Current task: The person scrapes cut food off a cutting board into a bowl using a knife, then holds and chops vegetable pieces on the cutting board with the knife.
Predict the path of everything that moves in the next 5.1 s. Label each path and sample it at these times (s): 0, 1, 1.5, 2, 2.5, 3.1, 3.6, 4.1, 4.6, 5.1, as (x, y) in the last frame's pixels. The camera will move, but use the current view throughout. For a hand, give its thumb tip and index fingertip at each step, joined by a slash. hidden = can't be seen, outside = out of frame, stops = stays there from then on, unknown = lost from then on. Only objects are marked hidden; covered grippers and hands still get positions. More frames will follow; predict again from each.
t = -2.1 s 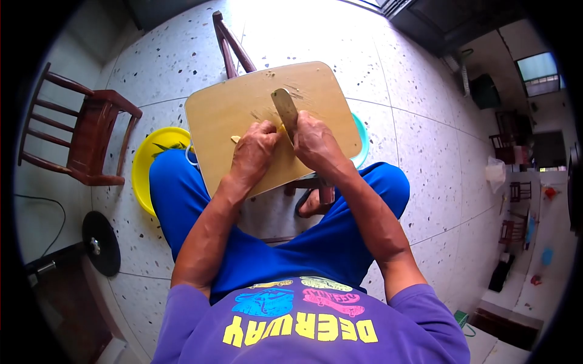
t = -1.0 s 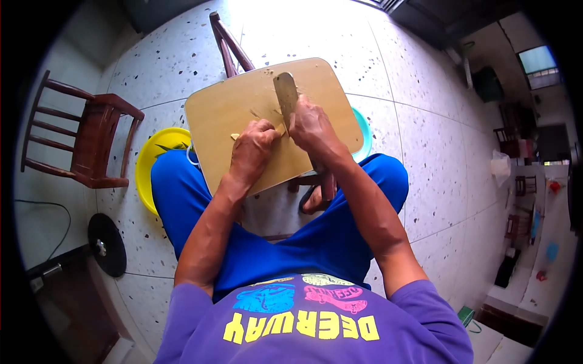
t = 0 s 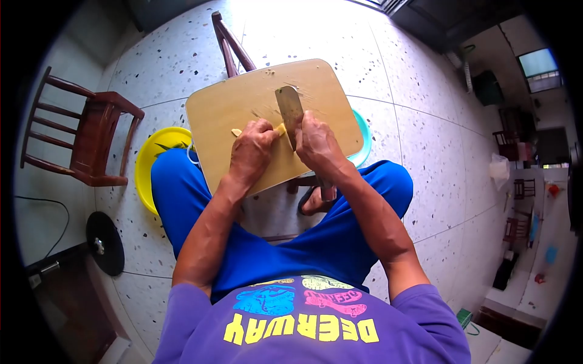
metal cleaver: (291, 110) (283, 105) (288, 110) (292, 97) (284, 108) (288, 109) (287, 98) (279, 97) (284, 110) (289, 98)
right hand: (300, 127)/(304, 126) (293, 122)/(296, 119) (297, 126)/(301, 125) (297, 113)/(302, 115) (294, 126)/(298, 123) (297, 126)/(301, 125) (294, 117)/(298, 114) (287, 118)/(293, 113) (294, 129)/(298, 127) (294, 117)/(299, 115)

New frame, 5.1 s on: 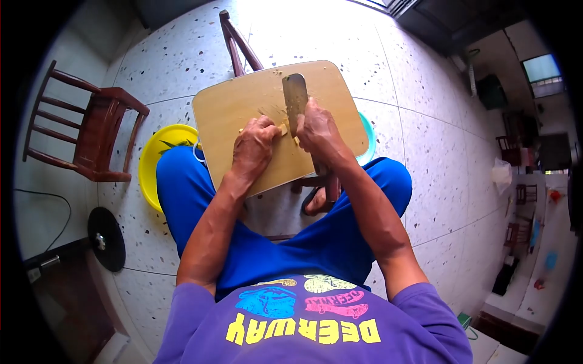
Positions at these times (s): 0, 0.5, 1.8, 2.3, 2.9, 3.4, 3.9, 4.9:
metal cleaver: (296, 98) (284, 100) (287, 106) (286, 110) (284, 113) (286, 116) (316, 100) (370, 104)
chopped yellow vegetable bits: hidden hidden (296, 130) (296, 130) (296, 130) (294, 138) (308, 107) (364, 114)
right hand: (300, 118)/(306, 116) (293, 119)/(297, 117) (309, 116)/(308, 112) (306, 120)/(306, 115) (308, 123)/(304, 119) (308, 130)/(309, 125) (329, 112)/(328, 108) (374, 119)/(371, 121)

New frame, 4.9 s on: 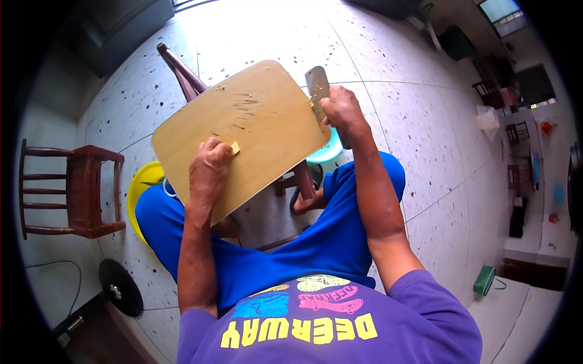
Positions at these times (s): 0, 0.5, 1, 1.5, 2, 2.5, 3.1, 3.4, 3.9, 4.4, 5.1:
metal cleaver: (319, 90) (323, 86) (263, 110) (257, 116) (258, 116) (256, 118) (255, 114) (250, 118) (251, 112) (244, 103) (242, 109)
pale yellow vegetable strip: (234, 148) (235, 146) (247, 136) (248, 135) (248, 133) (247, 135) stops
left hand: (226, 153)/(229, 152) (227, 152)/(229, 150) (243, 145)/(245, 139) stops
right hand: (327, 104)/(325, 107) (329, 99)/(328, 100) (276, 123)/(278, 118) (270, 127)/(269, 125) (272, 130)/(268, 125) (270, 131)/(268, 127) (269, 129)/(270, 126) (267, 132)/(267, 129) (265, 128)/(267, 125) (255, 121)/(257, 115) (254, 123)/(257, 120)

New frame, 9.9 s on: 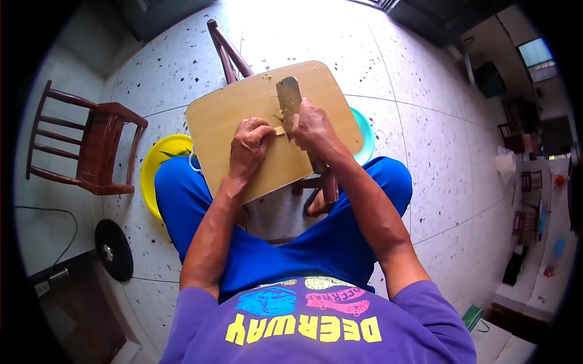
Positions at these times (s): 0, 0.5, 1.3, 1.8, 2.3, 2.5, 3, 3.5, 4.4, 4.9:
metal cleaver: (291, 101) (286, 111) (302, 98) (284, 100) (289, 98) (296, 98) (292, 91) (289, 100) (307, 101) (301, 100)
left hand: (269, 134)/(272, 131) (269, 134)/(272, 130) (266, 133)/(267, 129) (263, 130)/(266, 129) (263, 132)/(265, 131) (264, 130)/(265, 131) (263, 132)/(264, 131) (257, 133)/(261, 131) stops
right hand: (296, 115)/(299, 114) (297, 127)/(299, 126) (309, 113)/(312, 111) (296, 109)/(298, 109) (304, 107)/(303, 107) (312, 108)/(311, 108) (300, 112)/(301, 108) (314, 113)/(307, 106) (319, 115)/(319, 115) (312, 117)/(315, 118)

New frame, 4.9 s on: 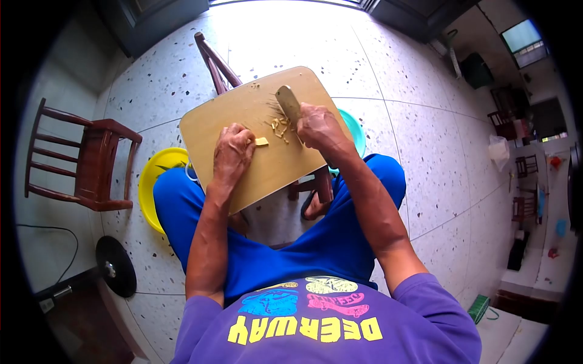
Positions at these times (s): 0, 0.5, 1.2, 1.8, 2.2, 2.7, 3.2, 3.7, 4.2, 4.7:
metal cleaver: (290, 106) (280, 117) (352, 92) (287, 117) (279, 117) (283, 113) (278, 117) (279, 110) (272, 113) (279, 116)
pale yellow vegetable strip: (261, 142) (259, 142) (266, 138) (275, 136) stops
chopped yellow vegetable bits: (280, 127) (310, 115) (348, 101) hidden hidden hidden hidden hidden hidden hidden
left hand: (252, 143)/(251, 141) (249, 144)/(250, 141) (257, 140)/(257, 139) (266, 138)/(267, 136) (264, 139)/(267, 136) (263, 139)/(262, 137) stops
right hand: (301, 121)/(304, 122) (292, 125)/(288, 127) (356, 104)/(355, 104) (298, 126)/(295, 127) (292, 128)/(292, 131) (294, 124)/(292, 124) (290, 127)/(290, 125) (290, 126)/(290, 127) (285, 126)/(287, 124) (292, 128)/(292, 129)

